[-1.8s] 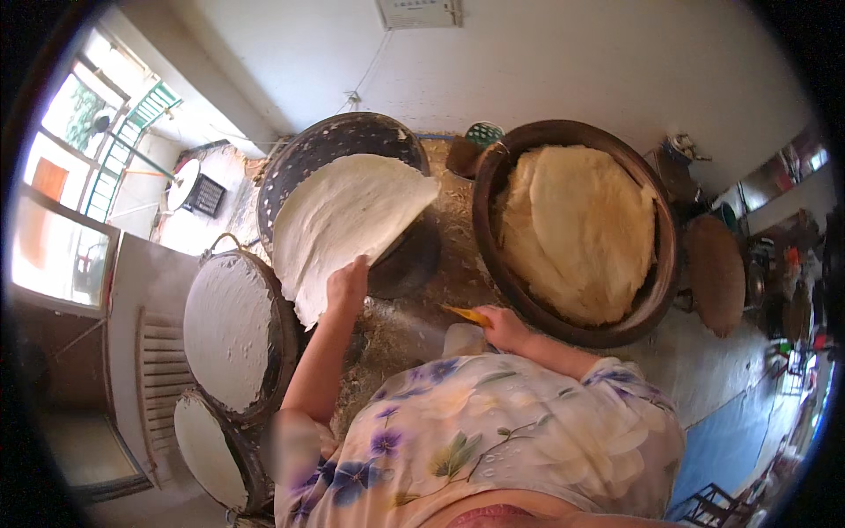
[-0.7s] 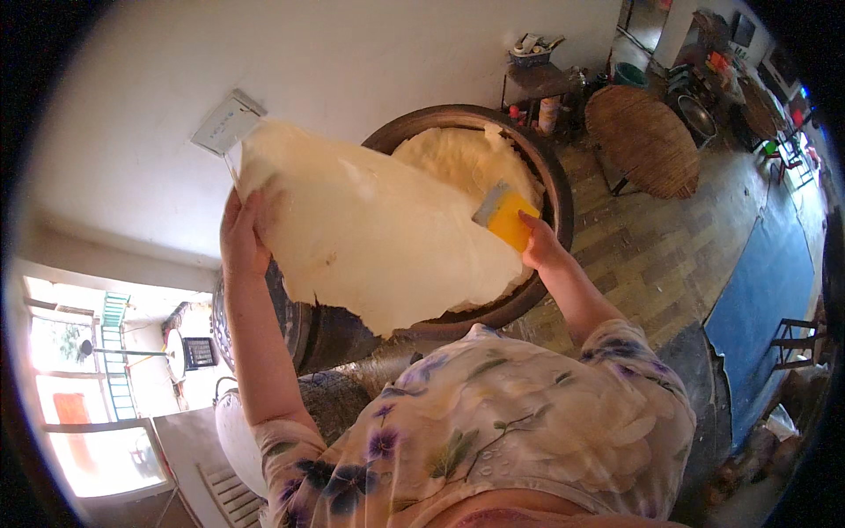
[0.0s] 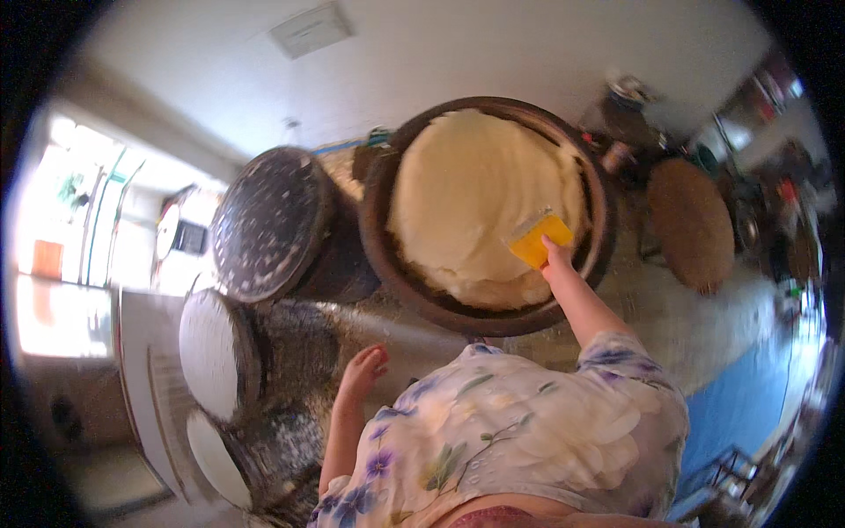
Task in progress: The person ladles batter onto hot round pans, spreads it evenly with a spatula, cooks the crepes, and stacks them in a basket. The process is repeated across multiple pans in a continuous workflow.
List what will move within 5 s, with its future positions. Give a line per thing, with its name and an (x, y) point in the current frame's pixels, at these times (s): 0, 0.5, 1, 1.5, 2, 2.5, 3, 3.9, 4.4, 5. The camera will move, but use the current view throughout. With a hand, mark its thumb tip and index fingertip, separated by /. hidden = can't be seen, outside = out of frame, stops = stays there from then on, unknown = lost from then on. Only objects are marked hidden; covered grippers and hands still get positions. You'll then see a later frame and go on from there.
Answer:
yellow scraper: (540, 239) (349, 437) outside outside outside outside outside outside outside outside
left hand: (378, 349)/(383, 344) (364, 460)/(367, 442) outside outside outside outside outside outside outside outside
right hand: (544, 235)/(547, 234) (365, 439)/(357, 438) outside outside outside outside outside outside outside outside

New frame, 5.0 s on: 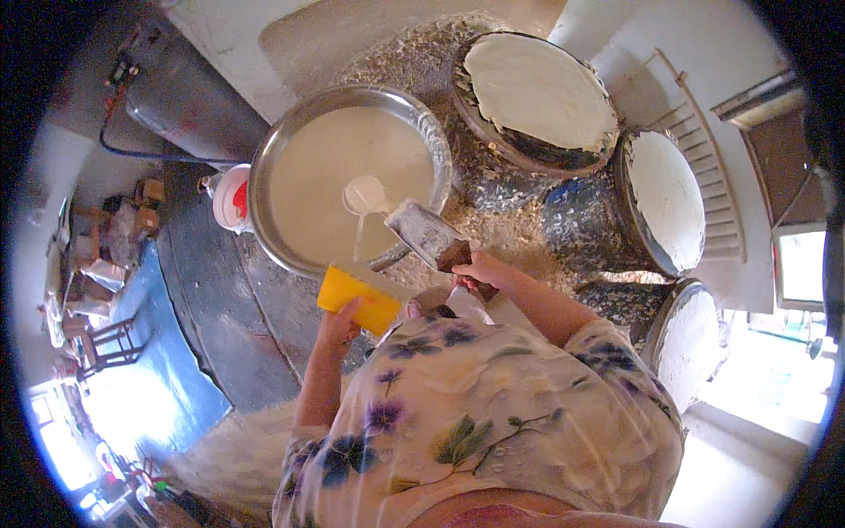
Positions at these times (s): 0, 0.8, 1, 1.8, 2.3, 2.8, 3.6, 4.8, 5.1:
yellow scraper: (360, 298) (298, 324) (329, 342) (630, 456) (637, 495) (647, 376) (403, 292) (644, 418) (638, 442)
wooden-handled spreading spatula: (429, 236) (411, 205) (481, 215) (638, 503) (626, 511) (602, 501) (620, 474) (609, 507) (622, 481)
long-handled metal ladle: (363, 202) (378, 175) (454, 198) (667, 478) (687, 506) (722, 358) hidden hidden hidden
left hand: (354, 300)/(356, 295) (283, 329)/(286, 313) (320, 352)/(315, 323) (626, 462)/(625, 454) (639, 495)/(639, 490) (649, 379)/(643, 373) (466, 287)/(463, 286) (646, 413)/(641, 417) (646, 438)/(639, 438)
right hand: (452, 267)/(459, 275) (414, 247)/(423, 236) (468, 270)/(479, 263) (605, 499)/(600, 499) (592, 504)/(593, 501) (572, 489)/(578, 492) (586, 476)/(594, 474) (586, 491)/(589, 491) (594, 489)/(600, 483)

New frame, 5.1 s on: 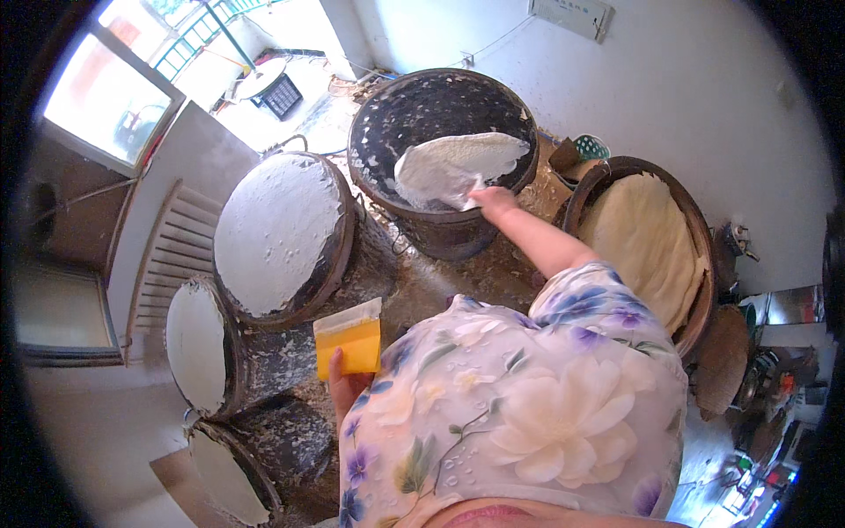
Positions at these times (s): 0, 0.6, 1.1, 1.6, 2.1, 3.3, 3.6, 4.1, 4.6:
yellow scraper: (347, 341) (352, 337) (347, 341) (342, 340) (354, 320) (345, 317) (349, 309) (343, 310) (340, 306)
wooden-handled spreading spatula: (449, 186) (413, 186) (481, 144) (512, 130) (403, 153) (502, 110) (400, 137) (468, 93) (382, 132)
left hand: (331, 351)/(345, 337) (338, 347)/(350, 334) (335, 350)/(345, 337) (330, 349)/(340, 337) (341, 328)/(352, 317) (334, 323)/(343, 313) (336, 316)/(346, 305) (329, 317)/(341, 307) (329, 314)/(340, 305)
right hand: (486, 202)/(475, 197) (457, 204)/(447, 198) (477, 188)/(477, 175) (518, 164)/(517, 157) (446, 169)/(445, 167) (503, 140)/(504, 131) (419, 158)/(414, 151) (484, 118)/(482, 116) (418, 144)/(411, 139)

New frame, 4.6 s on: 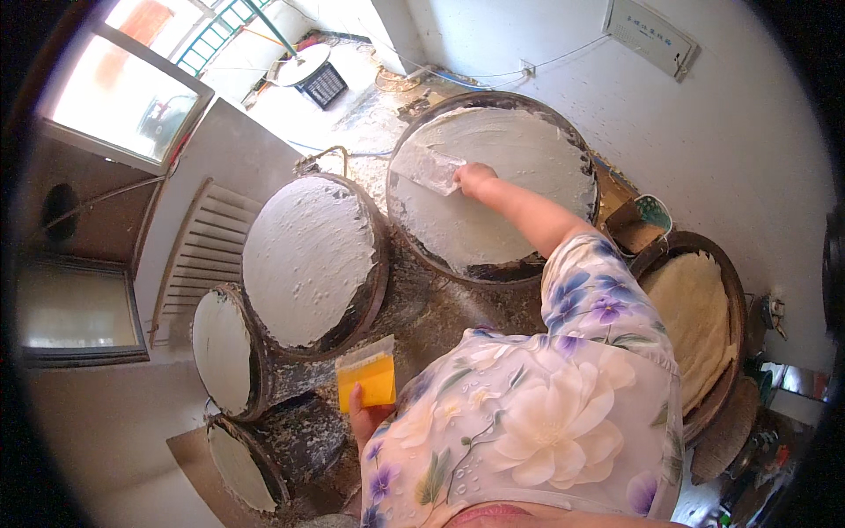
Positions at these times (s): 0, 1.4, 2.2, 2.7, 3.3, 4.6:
yellow scraper: (366, 376) (362, 366) (369, 463) outside outside (209, 411)
wooden-handled spreading spatula: (426, 168) (588, 140) (227, 386) outside outside outside
left hand: (354, 385)/(366, 373) (347, 369)/(357, 361) (366, 473)/(370, 461) outside outside (268, 469)/(258, 468)
right hand: (466, 184)/(459, 176) (596, 168)/(595, 163) (272, 363)/(260, 364) (331, 519)/(328, 515) outside (214, 412)/(216, 408)

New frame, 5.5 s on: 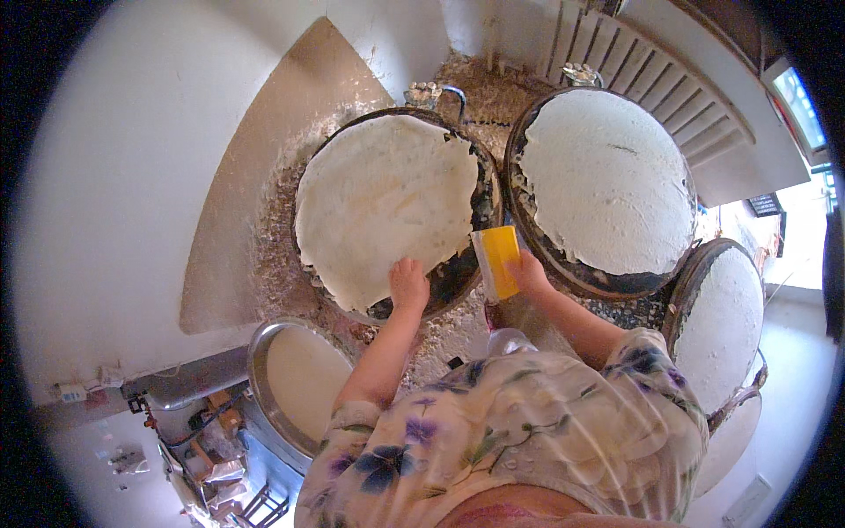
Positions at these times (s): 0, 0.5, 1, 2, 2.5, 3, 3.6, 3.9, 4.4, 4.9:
large thin crepe: (383, 205) (337, 148) (400, 298) outside outside outside outside outside hidden hidden
yellow scraper: (496, 261) (520, 286) (543, 389) (607, 494) outside (590, 505) (569, 496) (469, 485) (382, 465) (377, 471)
left hand: (422, 273)/(417, 267) (281, 218)/(275, 216) (315, 321)/(304, 315) (676, 520)/(682, 514) (646, 488)/(645, 485) (586, 451)/(582, 448) (556, 504)/(559, 491) (467, 482)/(478, 474) (376, 465)/(383, 455) (377, 473)/(381, 468)
right hand: (505, 266)/(509, 259) (524, 293)/(528, 284) (547, 397)/(553, 386) (606, 498)/(607, 488) outside (589, 507)/(589, 502) (567, 503)/(570, 499) (493, 502)/(495, 496) (443, 413)/(453, 410) (406, 431)/(407, 429)

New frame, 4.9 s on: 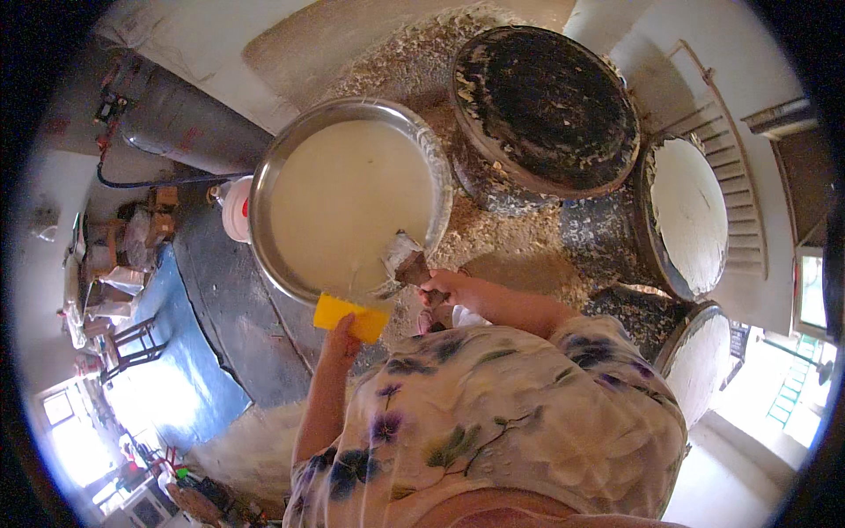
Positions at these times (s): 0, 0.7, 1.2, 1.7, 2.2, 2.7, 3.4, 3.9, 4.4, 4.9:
yellow scraper: (351, 315) (371, 305) (322, 340) (330, 341) (352, 331) (351, 319) (335, 271) (509, 179) (453, 189) (315, 303)
wooden-handled spreading spatula: (409, 263) (444, 241) (426, 252) (444, 245) (438, 226) (439, 249) (486, 132) (587, 141) (592, 171) (530, 143)
long-handled metal ladle: (353, 277) (380, 225) (327, 265) (359, 259) (390, 245) (354, 226) (437, 114) (573, 75) (547, 39) (332, 232)
left hand: (350, 317)/(358, 313) (375, 328)/(362, 333) (321, 364)/(310, 367) (330, 356)/(318, 357) (354, 340)/(359, 338) (352, 327)/(357, 320) (336, 283)/(343, 271) (505, 197)/(493, 189) (448, 221)/(446, 194) (327, 314)/(317, 308)
right hand: (418, 283)/(415, 284) (499, 251)/(489, 245) (463, 285)/(470, 280) (475, 285)/(485, 285) (460, 261)/(467, 263) (465, 291)/(468, 284) (494, 201)/(501, 194) (575, 184)/(576, 189) (602, 216)/(602, 197) (547, 193)/(545, 180)

